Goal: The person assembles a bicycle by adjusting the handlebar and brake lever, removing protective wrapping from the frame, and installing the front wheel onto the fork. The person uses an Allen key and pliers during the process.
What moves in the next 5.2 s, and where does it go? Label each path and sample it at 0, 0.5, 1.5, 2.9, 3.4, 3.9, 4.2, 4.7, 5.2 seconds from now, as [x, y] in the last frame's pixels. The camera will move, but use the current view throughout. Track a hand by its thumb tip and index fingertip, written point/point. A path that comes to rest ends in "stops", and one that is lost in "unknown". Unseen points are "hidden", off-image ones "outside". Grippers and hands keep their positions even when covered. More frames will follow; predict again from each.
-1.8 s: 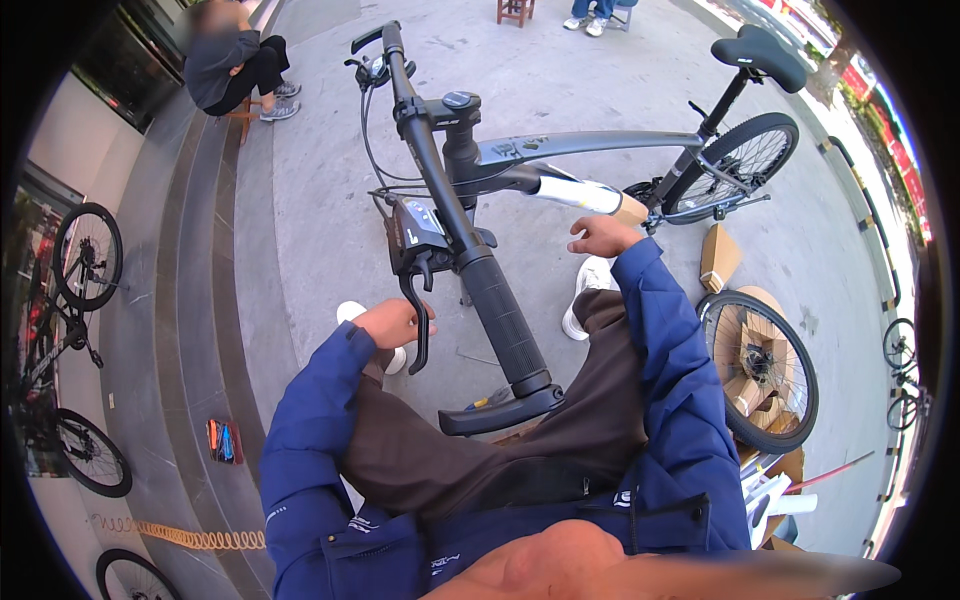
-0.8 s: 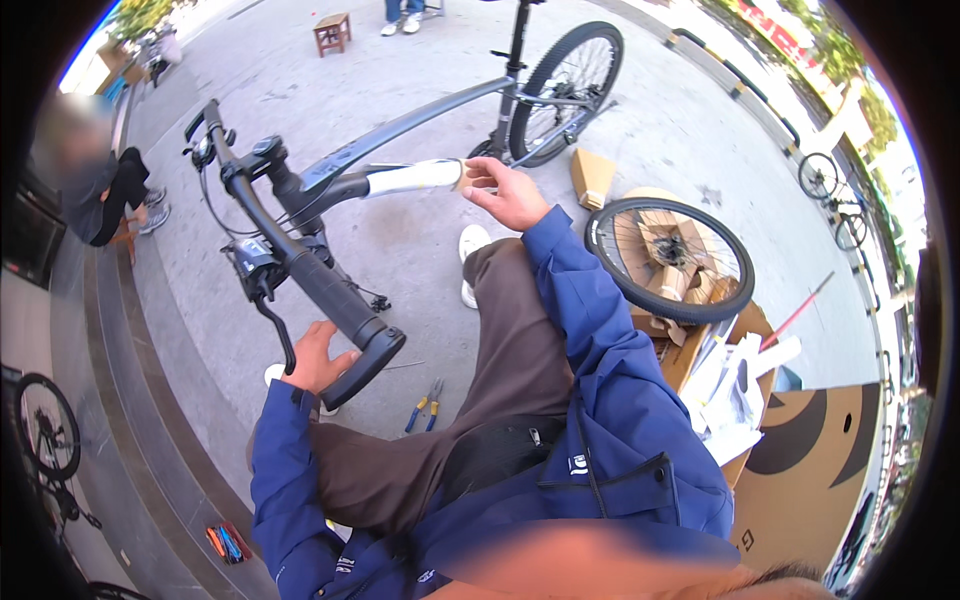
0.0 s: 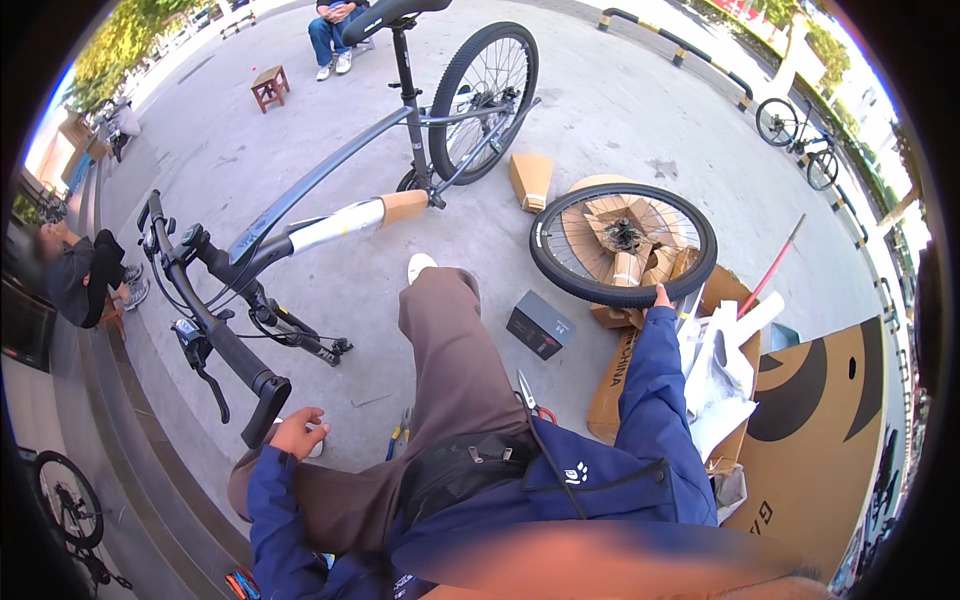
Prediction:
grey bicycle: [327, 187] [327, 187] [327, 187] [327, 187] [327, 187] [323, 203] [323, 203] [324, 132] [395, 78]
bicycle front wheel: [622, 240] [622, 216] outside [163, 406] [194, 387] [193, 379] [194, 374] [204, 375] [212, 378]
left hand: [327, 428]/[320, 413] [325, 430]/[315, 416] [307, 560]/[181, 451] [180, 443]/[178, 449] [203, 414]/[198, 423] [191, 397]/[183, 410] [188, 399]/[179, 410] [186, 450]/[165, 443] [180, 475]/[163, 459]
right hand: [661, 282]/[659, 288] [671, 204]/[663, 204] unknown

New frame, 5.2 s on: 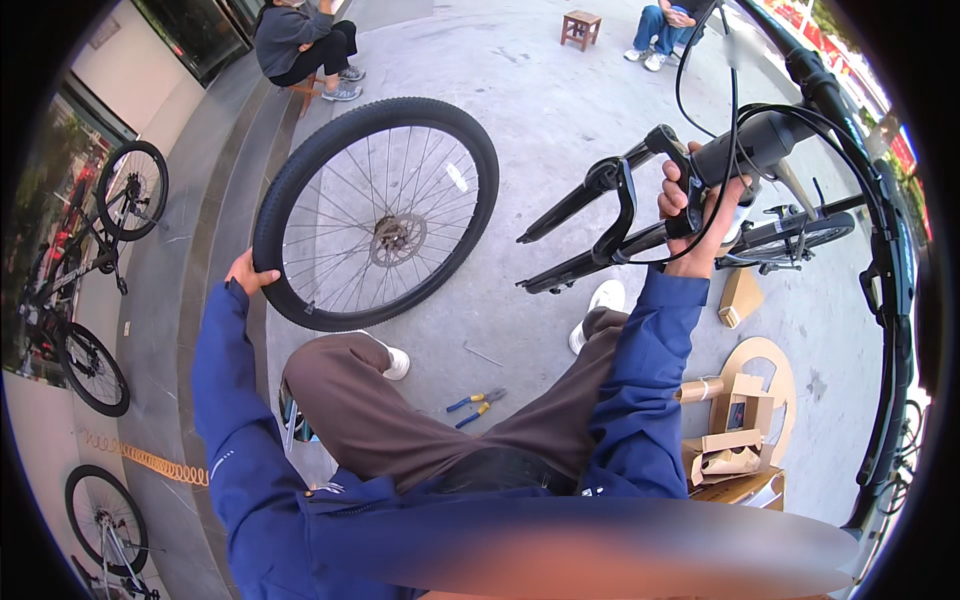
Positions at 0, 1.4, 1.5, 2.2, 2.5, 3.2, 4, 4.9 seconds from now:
grey bicycle: [765, 180] [764, 173] [763, 173] [771, 167] [771, 164] [763, 150] [744, 180] [694, 221]
bicycle front wheel: [384, 225] [385, 257] [391, 255] [473, 256] [481, 257] [493, 266] [446, 271] [429, 285]
left hand: [277, 275]/[272, 247] [262, 264]/[257, 227] [270, 259]/[268, 220] [489, 237]/[470, 191] [509, 236]/[484, 189] [504, 226]/[476, 185] [429, 264]/[418, 216] [417, 317]/[395, 262]
right hand: [749, 179]/[689, 145] [766, 172]/[698, 133] [768, 173]/[698, 131] [765, 172]/[689, 133] [764, 179]/[683, 135] [748, 162]/[669, 127] [711, 184]/[657, 138] [681, 263]/[638, 178]

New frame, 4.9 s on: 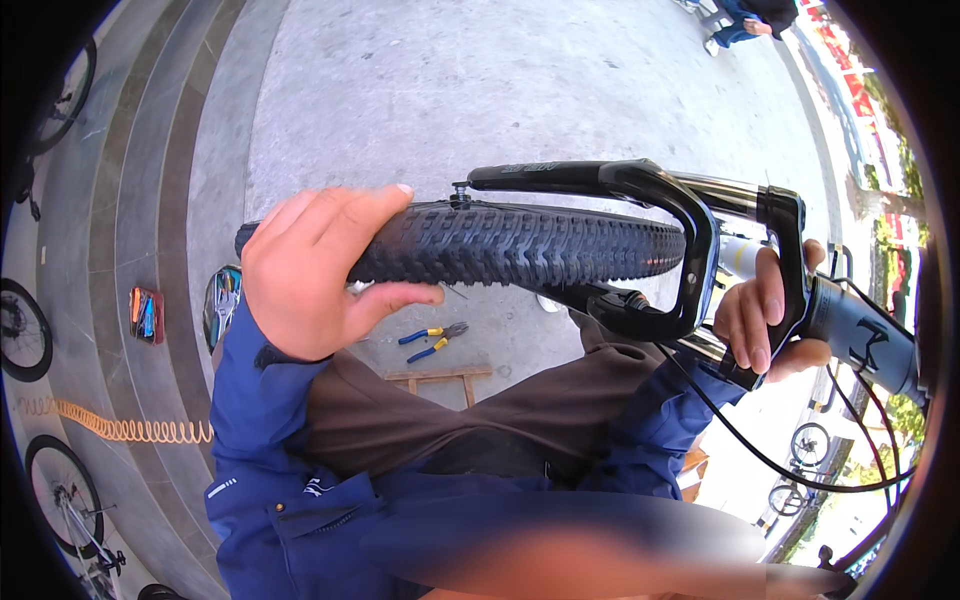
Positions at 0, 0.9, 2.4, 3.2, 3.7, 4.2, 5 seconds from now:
grey bicycle: [840, 322] [792, 126] [509, 9] [472, 18] [501, 25] [530, 9] [662, 46]
bicycle front wheel: [462, 244] [463, 171] [278, 118] [290, 120] [292, 109] [227, 140] hidden
left hand: [424, 293]/[406, 188] [699, 69]/outside unknown
right hand: [818, 365]/[815, 234] outside [681, 250]/[688, 249] [605, 262]/[607, 270] [587, 310]/[595, 309] [801, 240]/[797, 224] unknown

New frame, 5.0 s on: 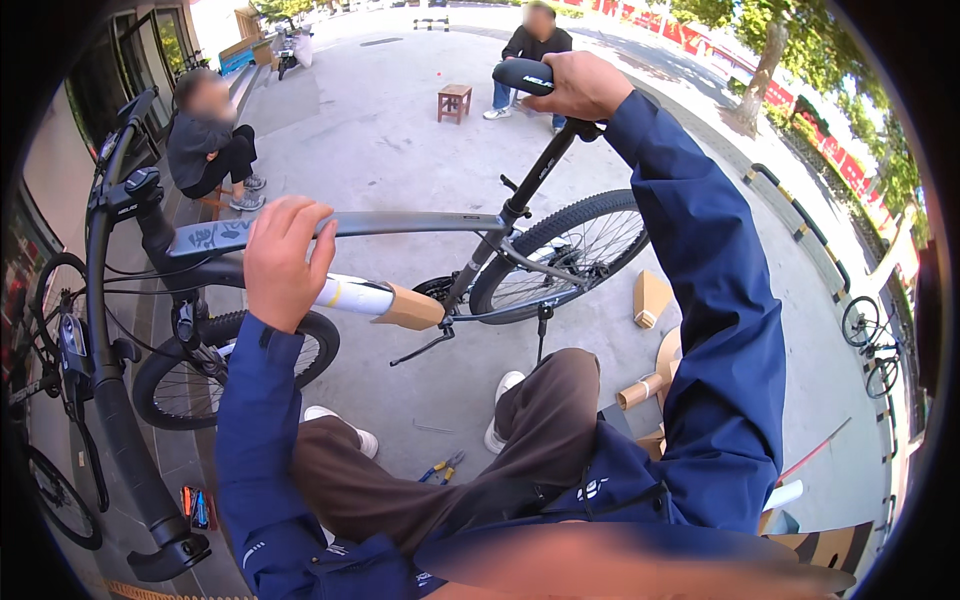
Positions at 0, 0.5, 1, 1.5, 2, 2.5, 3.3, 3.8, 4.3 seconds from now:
grey bicycle: [375, 240] [383, 241] [383, 243] [384, 240] [387, 241] [386, 245] [383, 246] [348, 254] [348, 254]
left hand: [332, 226]/[323, 211] [361, 203]/[333, 221] [355, 200]/[335, 218] [356, 201]/[337, 218] [355, 200]/[335, 220] [354, 200]/[335, 219] [378, 244]/[376, 239] [352, 330]/[340, 320] [377, 311]/[361, 307]
right hand: [527, 104]/[549, 80] [538, 106]/[545, 79] [542, 117]/[536, 74] [540, 124]/[538, 88] [525, 112]/[538, 94] [520, 98]/[514, 62] [532, 129]/[541, 81] [432, 316]/[427, 286] [408, 317]/[402, 291]

